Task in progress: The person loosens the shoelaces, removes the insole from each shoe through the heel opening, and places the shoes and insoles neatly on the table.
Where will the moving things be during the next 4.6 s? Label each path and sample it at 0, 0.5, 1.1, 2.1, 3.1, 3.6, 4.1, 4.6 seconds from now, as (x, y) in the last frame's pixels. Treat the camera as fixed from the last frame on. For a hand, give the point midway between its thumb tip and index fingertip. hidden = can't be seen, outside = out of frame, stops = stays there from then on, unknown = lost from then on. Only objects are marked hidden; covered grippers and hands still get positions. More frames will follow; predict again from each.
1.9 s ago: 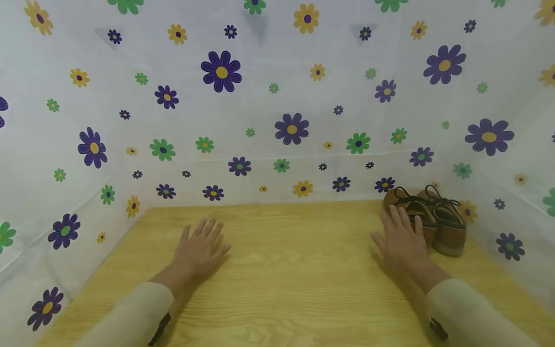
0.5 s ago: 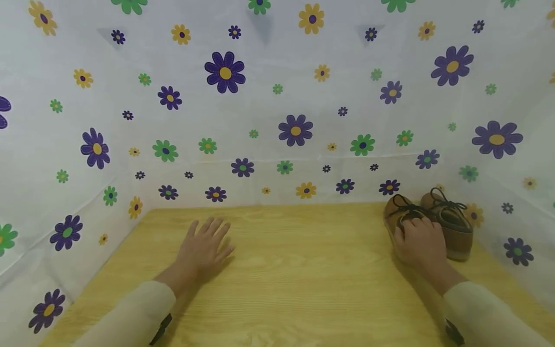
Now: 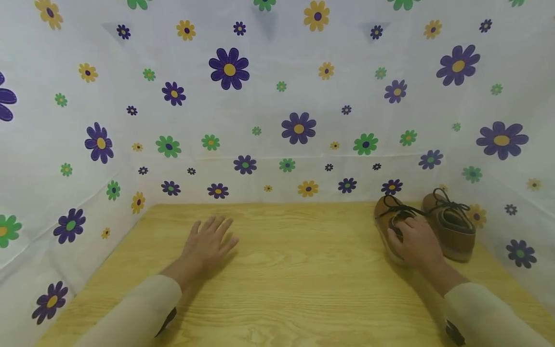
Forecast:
brown leather shoe: (398, 224) (385, 225) (374, 227) (357, 230) (331, 233) (317, 235) (311, 237) (312, 241)
dark shoelace: (399, 208) (387, 208) (376, 208) (359, 209) (332, 213) (318, 215) (311, 216) (312, 215)
right hand: (379, 227) (366, 227) (353, 227) (337, 231) (313, 235) (301, 238) (295, 231) (322, 230)

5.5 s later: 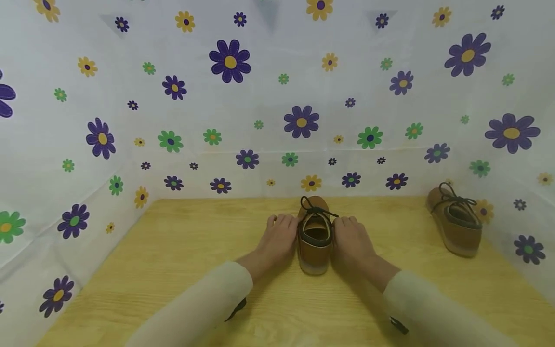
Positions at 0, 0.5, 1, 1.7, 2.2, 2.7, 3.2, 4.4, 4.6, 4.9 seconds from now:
left hand: (287, 222) (285, 225) (286, 227) (284, 227) (284, 227) (284, 227) (284, 229) (280, 233) (280, 234) (277, 238)
right hand: (325, 229) (326, 228) (326, 228) (330, 228) (333, 228) (335, 229) (334, 231) stops

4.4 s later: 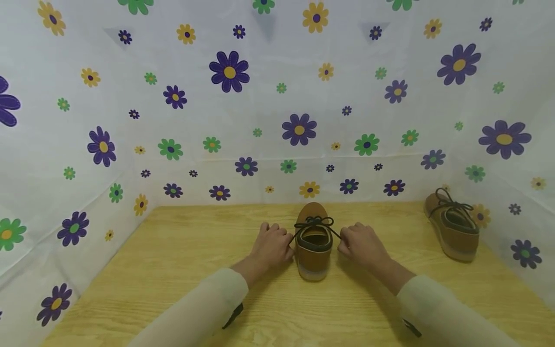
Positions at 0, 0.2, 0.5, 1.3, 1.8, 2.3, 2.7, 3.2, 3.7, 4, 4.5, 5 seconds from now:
right hand: (334, 239) (334, 239) (334, 241) (336, 246) (338, 250) (339, 254) (338, 253) (331, 244) (321, 236) stops

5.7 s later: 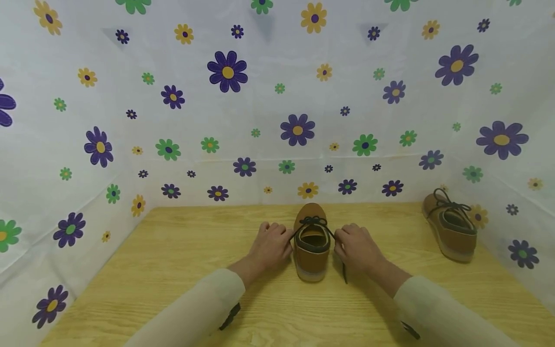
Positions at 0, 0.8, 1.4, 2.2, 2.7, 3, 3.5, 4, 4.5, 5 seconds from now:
left hand: (281, 235) (281, 236) (280, 238) (279, 239) (278, 239) (278, 241) (277, 243) stops
right hand: (326, 238) (328, 239) (328, 241) (328, 242) (329, 244) (329, 244) (330, 245) (331, 248) stops

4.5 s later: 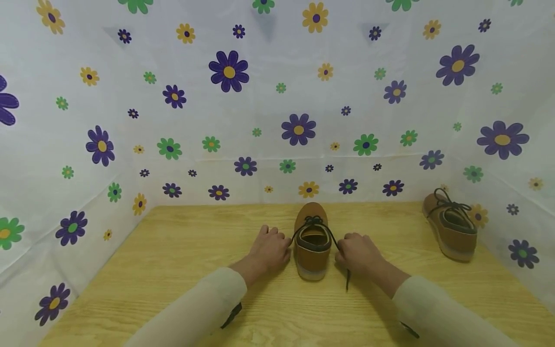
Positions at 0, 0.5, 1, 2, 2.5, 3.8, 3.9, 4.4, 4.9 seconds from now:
left hand: (278, 244) (278, 245) (275, 250) (278, 244) (282, 230) stops
right hand: (331, 249) (331, 251) (331, 255) (329, 249) (320, 233) stops

